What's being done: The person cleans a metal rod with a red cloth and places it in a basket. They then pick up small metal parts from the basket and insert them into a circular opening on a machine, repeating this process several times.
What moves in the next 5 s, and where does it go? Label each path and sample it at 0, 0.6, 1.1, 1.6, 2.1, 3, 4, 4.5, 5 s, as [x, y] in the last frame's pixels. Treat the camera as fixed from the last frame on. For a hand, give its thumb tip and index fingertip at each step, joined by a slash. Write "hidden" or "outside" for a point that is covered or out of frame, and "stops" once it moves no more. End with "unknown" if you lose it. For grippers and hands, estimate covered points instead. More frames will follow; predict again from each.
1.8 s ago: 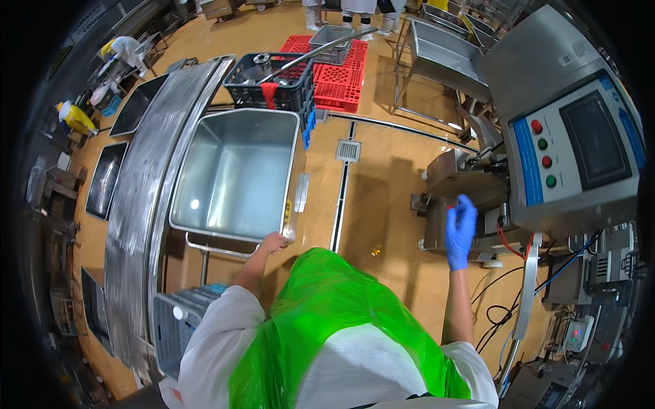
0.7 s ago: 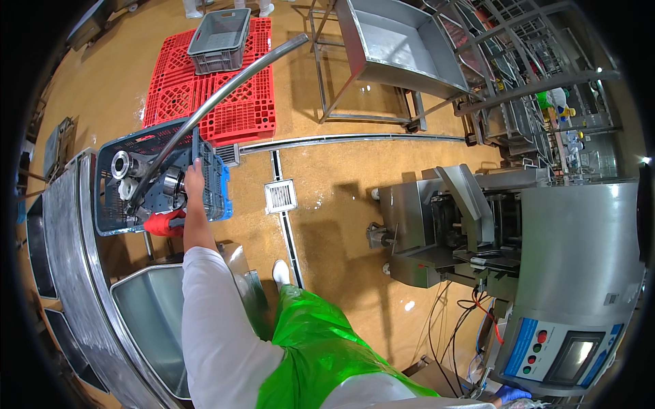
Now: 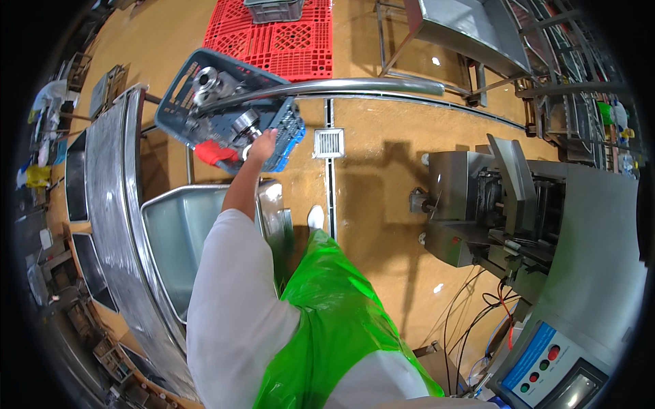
dark grey plastic crate: [229, 112] [300, 164] [354, 236] [372, 286] [379, 309] [382, 324] [380, 306] stops
left hand: [274, 130]/[269, 135] [331, 179]/[319, 177] [363, 239]/[352, 233] [374, 293]/[365, 284] [382, 314]/[373, 307] [405, 340]/[399, 337] outside outside outside

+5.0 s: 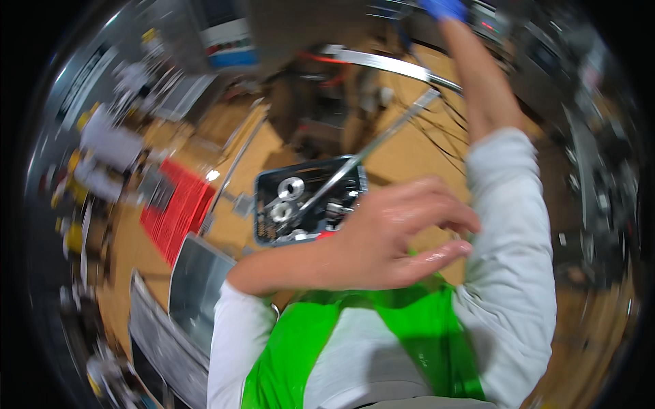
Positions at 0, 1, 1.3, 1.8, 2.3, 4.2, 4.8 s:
left hand: [467, 270]/[477, 247] [464, 317]/[487, 309] [469, 305]/[486, 298] [472, 290]/[482, 283] [451, 309]/[452, 305] [459, 221]/[462, 221] [312, 221]/[317, 224]
right hand: outside [476, 16]/[480, 20] [478, 47]/[485, 53] [477, 70]/[480, 73] [478, 72]/[483, 75] [457, 76]/[450, 70] [347, 207]/[356, 207]

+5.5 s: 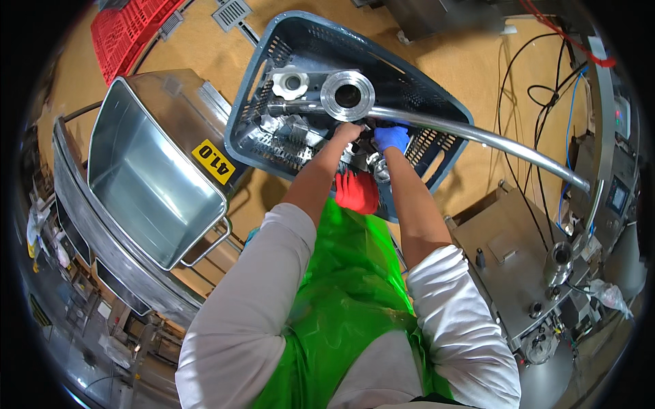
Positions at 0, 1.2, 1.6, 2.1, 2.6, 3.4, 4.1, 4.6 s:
round slotted metal rotor: [365, 143] [515, 319] [534, 364] [546, 349] [539, 325] [532, 313] stops
left hand: [363, 128]/[354, 135] [513, 319]/[519, 308] [538, 363]/[543, 356] [551, 347]/[551, 341] [543, 322]/[543, 314] [536, 307]/[538, 301] [536, 308]/[537, 301] [538, 310]/[542, 305]
right hand: [376, 130]/[394, 129] [510, 327]/[518, 317] [527, 371]/[530, 369] [541, 357]/[539, 355] [535, 332]/[533, 329] [528, 320]/[525, 316] [526, 312]/[522, 309] [528, 318]/[524, 318]

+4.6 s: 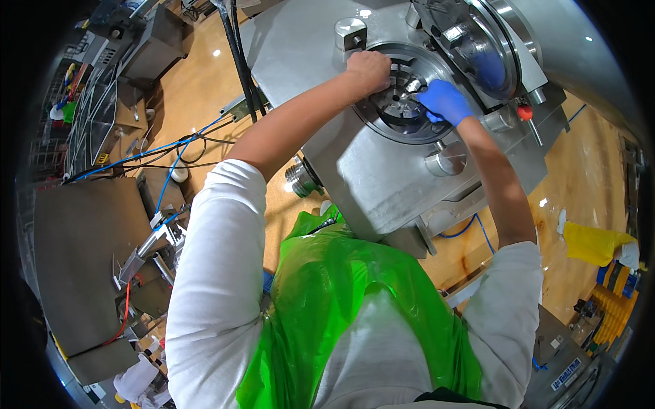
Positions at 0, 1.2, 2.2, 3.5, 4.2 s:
left hand: [385, 81]/[376, 72] [381, 99]/[373, 94] [273, 332]/[268, 329] [222, 357]/[223, 362] [223, 357]/[223, 361]
right hand: [417, 100]/[426, 105] [393, 105]/[409, 98] [234, 308]/[233, 315] [245, 333]/[237, 333] [243, 330]/[237, 322]

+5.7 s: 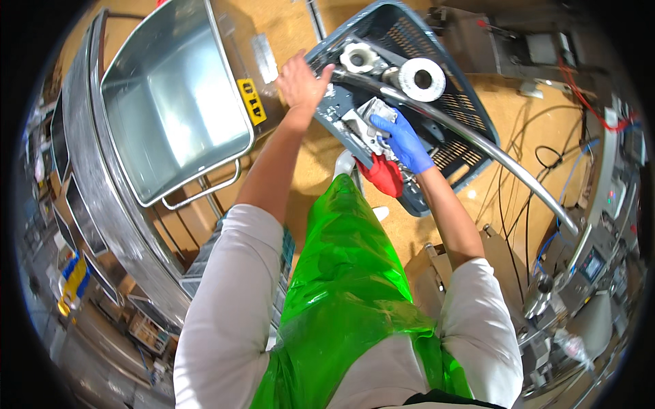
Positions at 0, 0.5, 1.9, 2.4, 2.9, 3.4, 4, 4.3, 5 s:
stack of small metal plates: [378, 115] [501, 294] [500, 360] stops
small metal plate: hidden hidden hidden hidden hidden [497, 364] [484, 363] [488, 364] [487, 355]
left hand: [332, 67]/[301, 51] [519, 299]/[532, 279] [503, 361]/[501, 362] [504, 359]/[502, 359] [501, 359]/[500, 357] [498, 362]/[500, 359] [503, 357]/[502, 355] stops
right hand: [374, 119]/[373, 112] [493, 298]/[515, 279] [491, 356]/[490, 357] [490, 353]/[488, 352] [485, 350]/[487, 349] [498, 365]/[500, 363] [485, 363]/[485, 362] [487, 365]/[488, 365] [485, 358]/[486, 355]

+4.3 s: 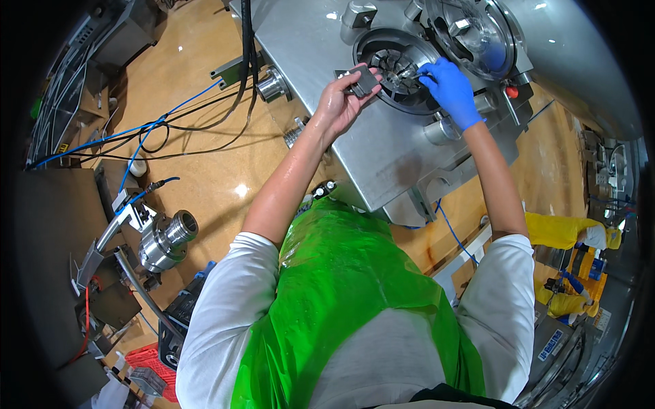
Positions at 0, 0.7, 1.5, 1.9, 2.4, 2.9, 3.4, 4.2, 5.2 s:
stack of small metal plates: [359, 81] [361, 82] [356, 86] [350, 83] [349, 78] [350, 73] [340, 77] stops
small metal plate: [420, 74] [404, 80] hidden hidden hidden hidden hidden hidden hidden
small metal plate: hidden hidden [382, 82] [381, 60] [389, 65] hidden hidden hidden hidden
small metal plate: hidden hidden hidden hidden hidden hidden [366, 67] [380, 56] [390, 60]
left hand: [356, 72]/[367, 66] [360, 69]/[372, 65] [366, 73]/[370, 67] [354, 65]/[363, 62] [340, 69]/[353, 62] [342, 63]/[357, 58] [351, 63]/[357, 59] [336, 60]/[347, 60] [325, 60]/[351, 56]
right hand: [423, 78]/[424, 71] [412, 82]/[408, 80] [392, 77]/[379, 60] [392, 60]/[392, 50] [404, 71]/[391, 65] [395, 74]/[380, 58] [376, 63]/[373, 54] [387, 56]/[377, 51] [390, 61]/[391, 50]

